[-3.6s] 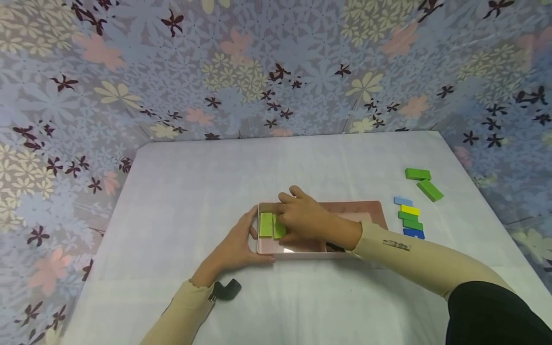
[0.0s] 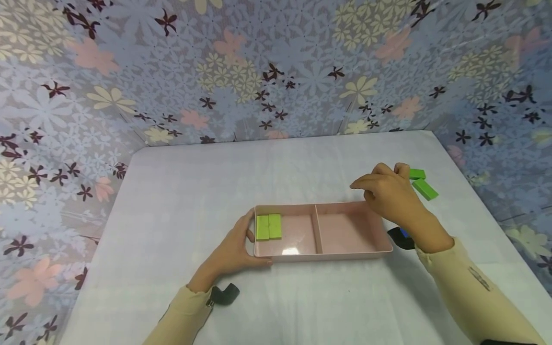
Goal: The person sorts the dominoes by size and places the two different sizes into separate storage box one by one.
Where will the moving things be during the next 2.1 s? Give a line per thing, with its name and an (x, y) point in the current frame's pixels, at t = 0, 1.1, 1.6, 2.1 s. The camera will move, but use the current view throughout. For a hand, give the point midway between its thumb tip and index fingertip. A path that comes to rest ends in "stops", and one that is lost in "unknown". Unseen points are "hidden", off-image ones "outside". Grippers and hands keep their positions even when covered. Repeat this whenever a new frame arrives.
right hand: (367, 187) (424, 186) stops

